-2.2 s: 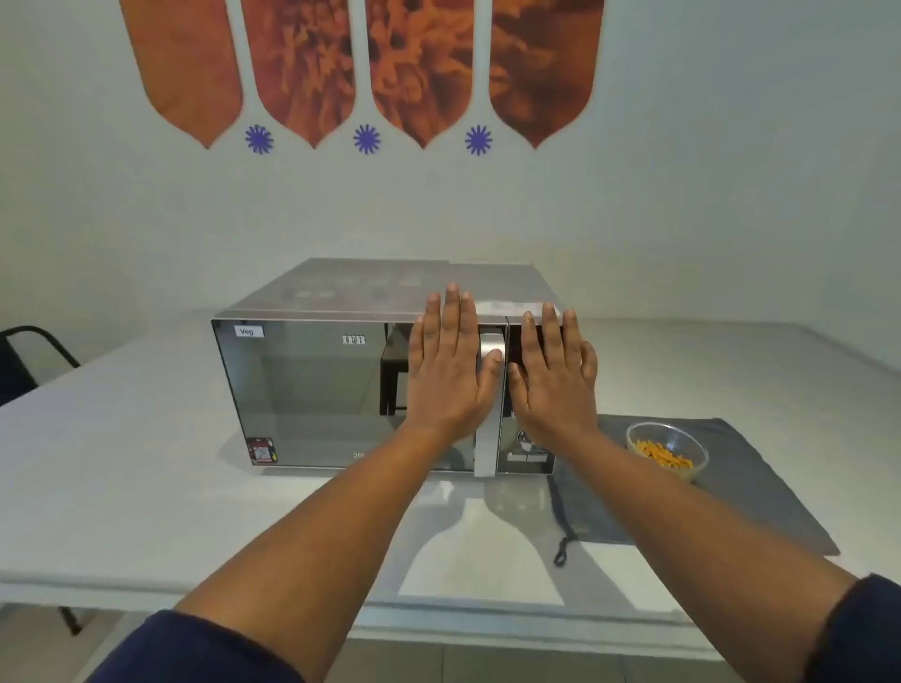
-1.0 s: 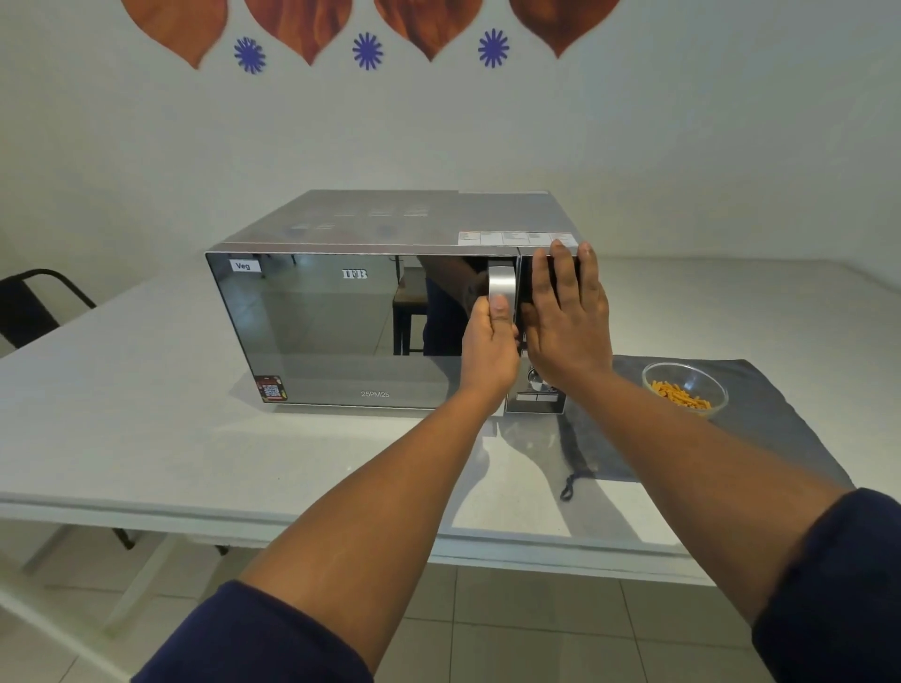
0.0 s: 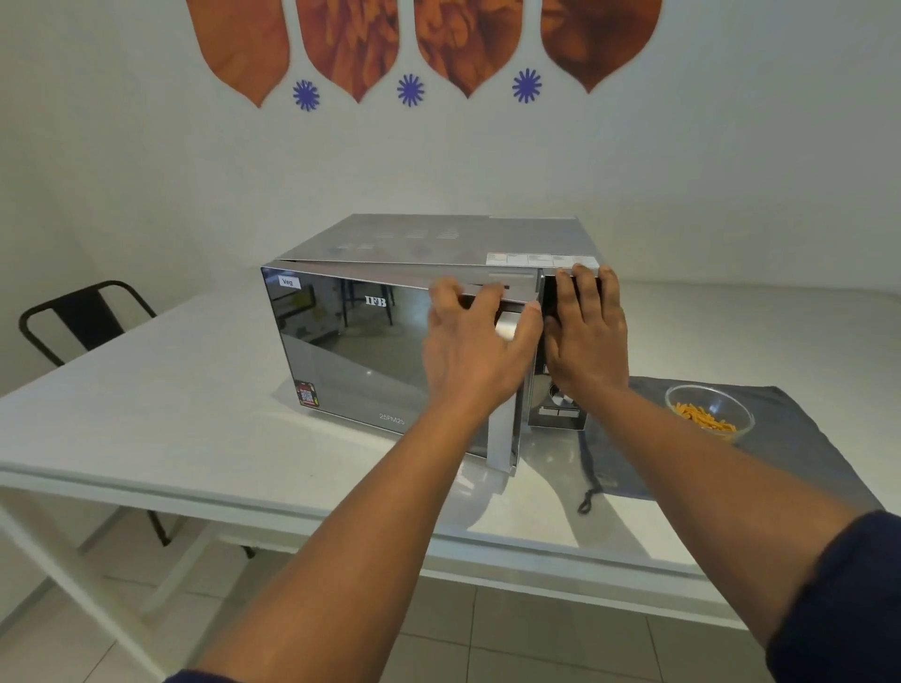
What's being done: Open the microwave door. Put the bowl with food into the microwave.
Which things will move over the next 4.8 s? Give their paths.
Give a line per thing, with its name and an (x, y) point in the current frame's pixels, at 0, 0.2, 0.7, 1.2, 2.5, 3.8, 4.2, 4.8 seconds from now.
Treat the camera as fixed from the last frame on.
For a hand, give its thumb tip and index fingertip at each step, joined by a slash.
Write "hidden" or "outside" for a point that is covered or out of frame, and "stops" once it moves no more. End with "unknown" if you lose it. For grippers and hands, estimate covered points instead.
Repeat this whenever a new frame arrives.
mirrored microwave door: (391, 360) (383, 369) (364, 403) (304, 440) (211, 430) (173, 419) stops
left hand: (532, 304)/(505, 294) (504, 275)/(492, 304) (371, 314)/(357, 290) (280, 340)/(273, 328) (196, 344)/(233, 277) (688, 372)/(680, 344) (669, 383)/(664, 377) (663, 396)/(666, 392)
right hand: (554, 317)/(571, 272) (553, 317)/(568, 273) (549, 318)/(566, 275) (546, 320)/(564, 278) (544, 325)/(562, 282) (762, 394)/(765, 382) (756, 412)/(748, 404) (738, 417)/(734, 410)

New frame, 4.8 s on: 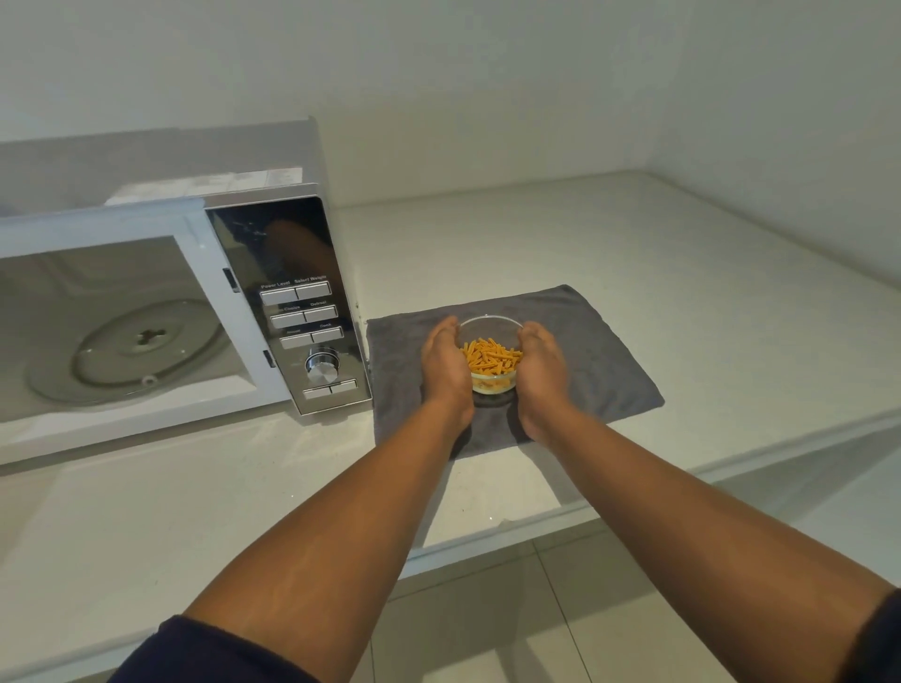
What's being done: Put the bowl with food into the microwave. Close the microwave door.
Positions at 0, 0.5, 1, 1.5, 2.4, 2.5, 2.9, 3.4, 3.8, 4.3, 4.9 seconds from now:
mirrored microwave door: outside outside outside outside outside outside outside outside outside outside (70, 409)
glass bowl with orange food: (491, 358) (414, 424) (222, 466) (96, 354) (123, 321) (121, 322) (121, 322) (121, 322) (121, 322) (121, 322) hidden
left hand: (451, 331)/(458, 322) (368, 396)/(379, 380) (167, 434)/(191, 414) (28, 332)/(65, 327) (60, 296)/(75, 306) (57, 304)/(68, 316) outside/(17, 340) outside outside outside outside
right hand: (527, 334)/(525, 325) (452, 393)/(452, 378) (266, 426)/(278, 402) (146, 324)/(147, 318) (171, 290)/(192, 276) (168, 295)/(194, 270) (128, 315)/(107, 331) (120, 244)/(118, 209) (195, 226)/(213, 206) (193, 226)/(211, 202) (110, 178)/(176, 210)

